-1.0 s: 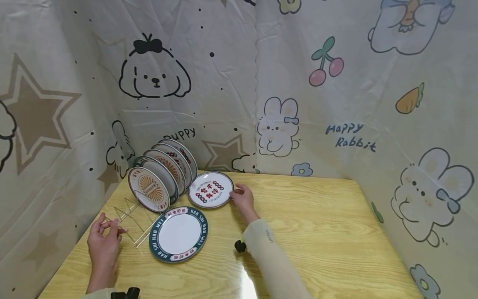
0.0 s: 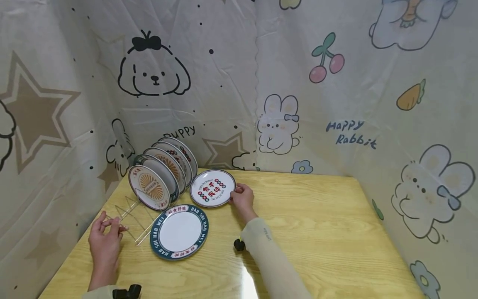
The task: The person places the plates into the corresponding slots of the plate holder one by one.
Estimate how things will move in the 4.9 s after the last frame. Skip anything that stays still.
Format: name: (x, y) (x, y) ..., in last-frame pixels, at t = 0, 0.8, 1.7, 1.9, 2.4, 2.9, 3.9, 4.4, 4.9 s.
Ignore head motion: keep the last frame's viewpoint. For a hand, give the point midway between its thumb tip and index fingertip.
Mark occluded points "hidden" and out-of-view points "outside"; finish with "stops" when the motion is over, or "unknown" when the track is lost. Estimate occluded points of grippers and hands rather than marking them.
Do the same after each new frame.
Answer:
white plate with red characters: (213, 189) (214, 190) (217, 191) (218, 190) (223, 182) (227, 184) (214, 183) (201, 186) (186, 193)
right hand: (234, 189) (235, 189) (237, 189) (239, 189) (241, 187) (243, 190) (231, 190) (219, 194) (204, 202)

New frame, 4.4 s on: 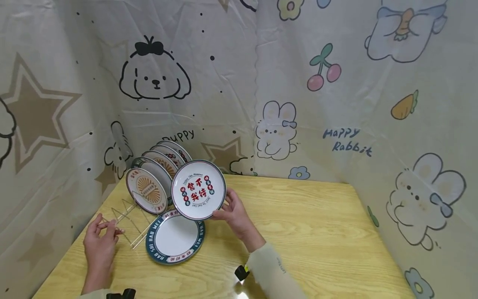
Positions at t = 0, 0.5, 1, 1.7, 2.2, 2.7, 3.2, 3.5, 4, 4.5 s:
white plate with red characters: (199, 190) (184, 196) (170, 199) (158, 199) (154, 201) (151, 203) (151, 201) (148, 200) (143, 199) (140, 199)
right hand: (216, 198) (201, 206) (188, 209) (176, 209) (172, 211) (169, 214) (170, 210) (168, 209) (163, 206) (160, 207)

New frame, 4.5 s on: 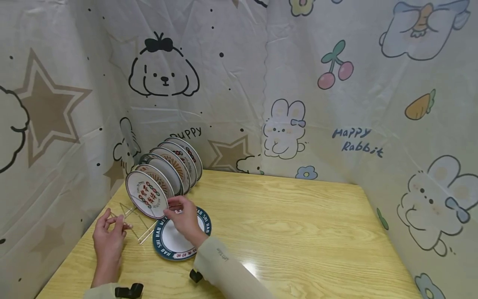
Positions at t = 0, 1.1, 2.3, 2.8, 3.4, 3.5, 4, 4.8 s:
green-rimmed plate: (178, 236) (178, 236) (178, 236) (178, 236) (178, 236) (183, 232) (184, 233) (196, 231)
right hand: (167, 204) (165, 205) (210, 198) (215, 207) (208, 213) (208, 214) (208, 215) (219, 215)

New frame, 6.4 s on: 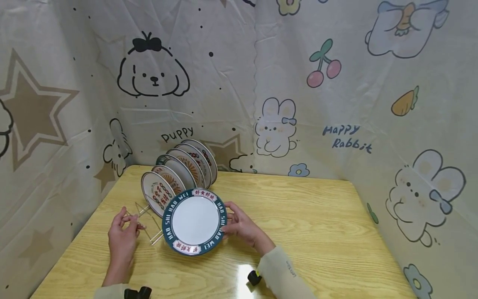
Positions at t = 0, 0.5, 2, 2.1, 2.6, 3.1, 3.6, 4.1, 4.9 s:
green-rimmed plate: (195, 221) (190, 219) (170, 212) (168, 212) (165, 211) (162, 209) (160, 207) (158, 205) (155, 205)
right hand: (219, 214) (213, 218) (187, 219) (185, 219) (182, 219) (178, 218) (177, 218) (175, 216) (173, 214)

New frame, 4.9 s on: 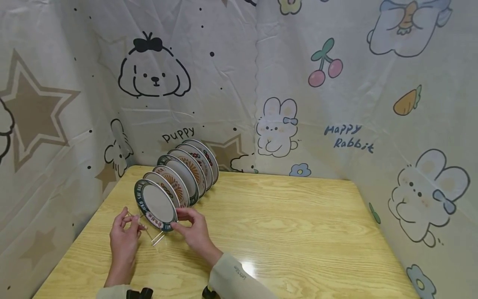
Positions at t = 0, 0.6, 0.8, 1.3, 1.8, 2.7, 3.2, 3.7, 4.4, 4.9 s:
white plate with red characters: (163, 185) (163, 185) (163, 185) (163, 185) (163, 185) (163, 185) (163, 185) (163, 185) (171, 190) (183, 190)
green-rimmed plate: (156, 205) (154, 205) (153, 204) (152, 204) (152, 204) (152, 203) (152, 203) (152, 203) (155, 206) (169, 211)
wire plate rack with plates: (176, 189) (176, 189) (176, 189) (176, 189) (176, 189) (176, 189) (176, 189) (175, 190) (177, 190) (186, 191)
left hand: (133, 209) (134, 210) (134, 209) (133, 209) (134, 209) (130, 210) (131, 209) (131, 209) (135, 214) (149, 221)
right hand: (174, 215) (171, 215) (169, 215) (169, 215) (169, 215) (154, 229) (146, 229) (145, 226) (152, 230) (169, 234)

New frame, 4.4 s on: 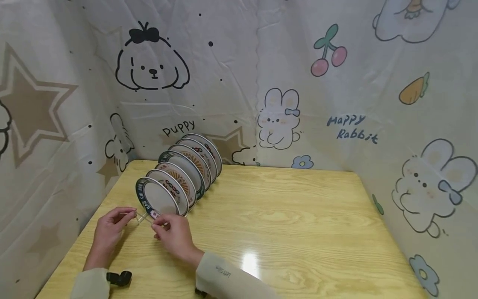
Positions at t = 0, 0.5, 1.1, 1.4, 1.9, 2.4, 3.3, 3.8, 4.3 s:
white plate with red characters: (170, 184) (182, 185) (210, 186) (225, 184) (248, 185) (255, 180) (254, 176) stops
green-rimmed plate: (158, 200) (171, 205) (201, 208) (222, 208) (248, 209) (254, 204) (254, 200) stops
wire plate rack with plates: (178, 184) (188, 185) (212, 186) (227, 186) (248, 186) (254, 182) (253, 179) stops
left hand: (138, 208) (152, 215) (184, 221) (206, 223) (235, 226) (242, 221) (241, 215) stops
right hand: (155, 223) (172, 228) (207, 231) (231, 230) (261, 228) (268, 223) (266, 218) stops

